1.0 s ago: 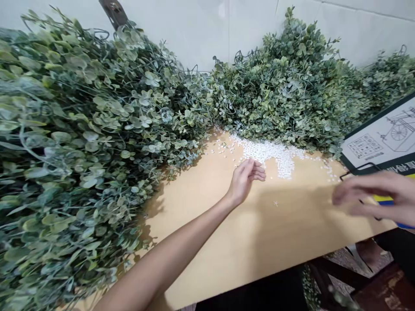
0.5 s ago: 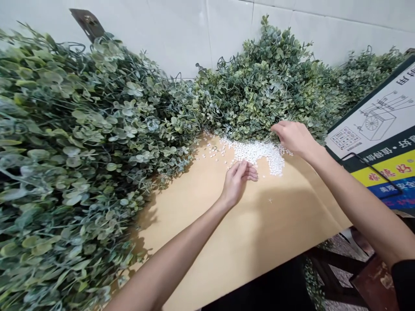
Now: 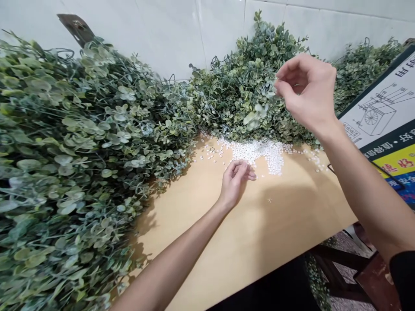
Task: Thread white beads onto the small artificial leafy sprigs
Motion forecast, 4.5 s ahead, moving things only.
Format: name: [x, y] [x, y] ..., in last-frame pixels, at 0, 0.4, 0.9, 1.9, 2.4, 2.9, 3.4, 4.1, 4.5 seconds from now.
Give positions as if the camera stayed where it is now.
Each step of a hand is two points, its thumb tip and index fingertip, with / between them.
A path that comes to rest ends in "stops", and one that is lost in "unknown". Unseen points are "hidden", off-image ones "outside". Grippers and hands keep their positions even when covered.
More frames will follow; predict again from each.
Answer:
small green leafy sprig: [259, 114] [236, 164] [245, 163] [255, 172] [255, 179] [253, 182] [253, 182] [254, 185] [255, 186]
white bead: hidden hidden hidden [267, 148] [257, 158] [254, 163] [256, 162] [257, 167] [257, 166]
left hand: [247, 164]/[247, 163] [247, 163]/[244, 162] [254, 170]/[244, 167] [255, 171]/[244, 166] [252, 169]/[247, 162] [248, 167]/[248, 173] [250, 168]/[248, 173] stops
right hand: [270, 88]/[277, 85] [251, 146]/[253, 140] [273, 152]/[270, 154] [268, 150]/[266, 150] [259, 162]/[261, 155] [257, 168]/[258, 160] [258, 166]/[259, 159] [258, 174]/[260, 164] [257, 173]/[259, 164]

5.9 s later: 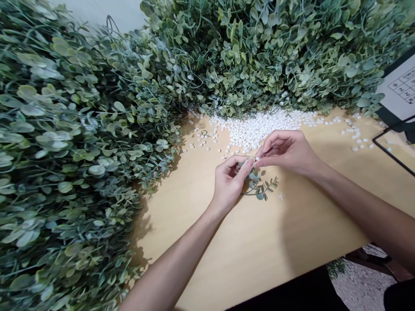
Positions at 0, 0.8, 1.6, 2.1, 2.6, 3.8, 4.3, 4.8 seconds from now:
small green leafy sprig: [258, 183] [257, 184] [255, 173] [249, 169] [245, 163] [242, 166] [243, 168] [243, 170]
white bead: [257, 159] [254, 161] [243, 157] [238, 154] [232, 160] hidden [237, 153] [237, 154]
white bead: hidden hidden hidden hidden [269, 131] [261, 144] [261, 148] [257, 154]
left hand: [253, 161]/[253, 165] [250, 158]/[250, 167] [249, 157]/[244, 154] [246, 157]/[242, 168] [254, 162]/[238, 167] [254, 160]/[251, 156] [258, 161]/[255, 160] unknown
right hand: [258, 170]/[265, 154] [257, 169]/[262, 157] [283, 116]/[286, 115] [277, 136]/[270, 136] [277, 134]/[269, 134] [263, 149]/[264, 137] [263, 151]/[263, 142] [260, 160]/[261, 150]

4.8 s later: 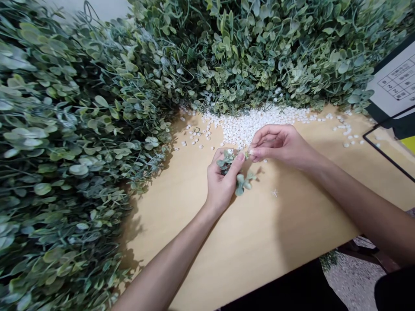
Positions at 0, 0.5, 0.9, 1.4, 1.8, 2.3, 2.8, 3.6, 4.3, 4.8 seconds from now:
white bead: [230, 151] [230, 151] [230, 151] [231, 153] [234, 154] [233, 155] [233, 155] [236, 150] [221, 154] [222, 152]
white bead: [250, 151] [251, 153] [249, 153] [248, 156] [249, 157] [249, 157] [247, 160] [246, 165] [231, 168] [229, 166]
right hand: [253, 157]/[254, 147] [252, 162]/[253, 148] [251, 163]/[254, 149] [251, 164]/[256, 153] [251, 165]/[256, 156] [250, 167]/[256, 157] [249, 166]/[254, 157] [267, 134]/[259, 131] [269, 133]/[261, 133] [267, 131]/[259, 130]

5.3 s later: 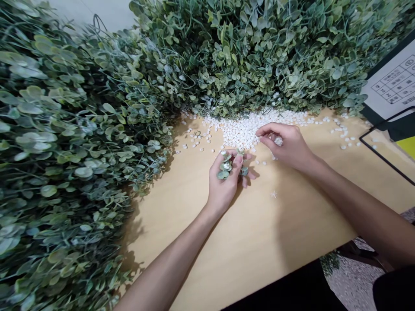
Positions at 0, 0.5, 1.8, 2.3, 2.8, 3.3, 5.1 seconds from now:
white bead: [226, 166] [226, 169] [232, 174] [231, 173] [230, 171] [231, 171] hidden
white bead: [257, 136] [258, 139] [252, 158] stops
left hand: [244, 156]/[240, 158] [246, 158]/[244, 159] [248, 159]/[247, 164] stops
right hand: [262, 138]/[257, 138] [259, 142]/[256, 137] [255, 171]/[253, 147] [257, 171]/[253, 147] [255, 170]/[253, 147] [257, 172]/[254, 146] [254, 169]/[253, 148]

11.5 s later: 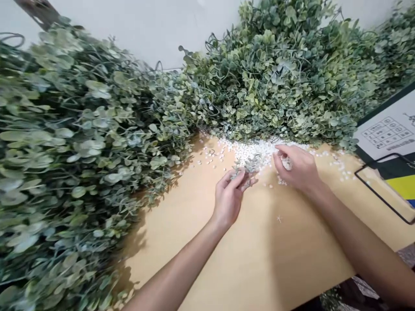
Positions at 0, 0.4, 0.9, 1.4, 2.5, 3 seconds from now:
small green leafy sprig: [247, 167] [255, 176] [258, 186] [262, 187] stops
white bead: hidden hidden hidden hidden [262, 164] [258, 174]
left hand: [245, 171]/[244, 174] [257, 182]/[254, 180] [259, 189]/[247, 179] [260, 183]/[253, 177] [254, 180]/[255, 178] [252, 177]/[251, 176]
right hand: [277, 157]/[272, 149] [275, 157]/[272, 157] [281, 155]/[274, 153] [280, 154]/[271, 153] [266, 166]/[260, 166] [259, 177]/[259, 174]

